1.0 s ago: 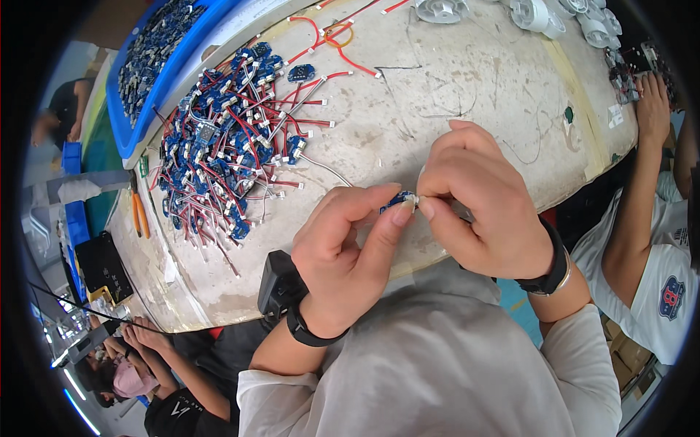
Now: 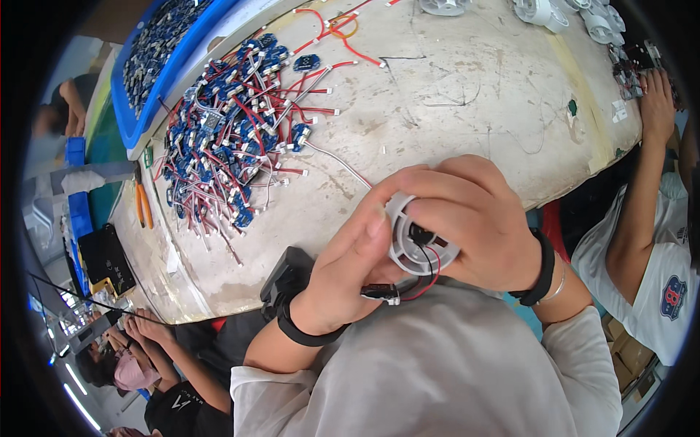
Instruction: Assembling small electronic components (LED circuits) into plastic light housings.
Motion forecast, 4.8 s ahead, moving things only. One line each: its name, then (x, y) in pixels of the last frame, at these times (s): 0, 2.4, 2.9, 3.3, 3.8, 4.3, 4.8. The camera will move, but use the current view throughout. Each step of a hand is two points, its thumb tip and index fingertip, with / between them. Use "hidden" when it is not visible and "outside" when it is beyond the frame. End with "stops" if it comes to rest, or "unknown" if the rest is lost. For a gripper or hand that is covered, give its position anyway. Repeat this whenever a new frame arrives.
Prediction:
white round plastic housing: (421, 235) (395, 227) (392, 236) (390, 233) (391, 226) (145, 259) (152, 260)
small blue circuit board with wires: (380, 292) (383, 298) (389, 300) (392, 300) (243, 305) (179, 298) (170, 247)
left hand: (370, 204)/(412, 170) (341, 212)/(395, 169) (345, 245)/(392, 170) (343, 252)/(388, 169) (415, 263)/(380, 169) (123, 282)/(146, 235) (143, 263)/(142, 258)
right hand: (423, 248)/(409, 205) (434, 248)/(429, 204) (428, 252)/(420, 225) (437, 240)/(431, 223) (427, 223)/(432, 212) (574, 146)/(584, 119) (571, 96)/(556, 79)

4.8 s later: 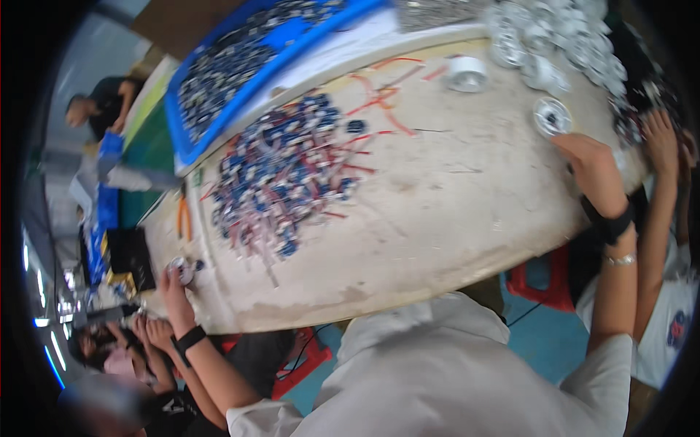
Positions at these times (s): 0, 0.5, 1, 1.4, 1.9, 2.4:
white round plastic housing: (552, 117) (481, 172) (489, 171) (496, 170) (493, 182) (458, 224)
small blue circuit board with red and white cable: hidden hidden hidden hidden (326, 111) (420, 223)
left hand: (170, 272)/(169, 267) (290, 113)/(282, 102) (282, 100)/(281, 102) (318, 97)/(309, 86) (313, 101)/(311, 93) (416, 226)/(416, 202)
right hand: (568, 156)/(555, 141) (490, 207)/(473, 194) (475, 206)/(480, 194) (478, 200)/(474, 193) (484, 190)/(482, 185) (445, 236)/(450, 231)

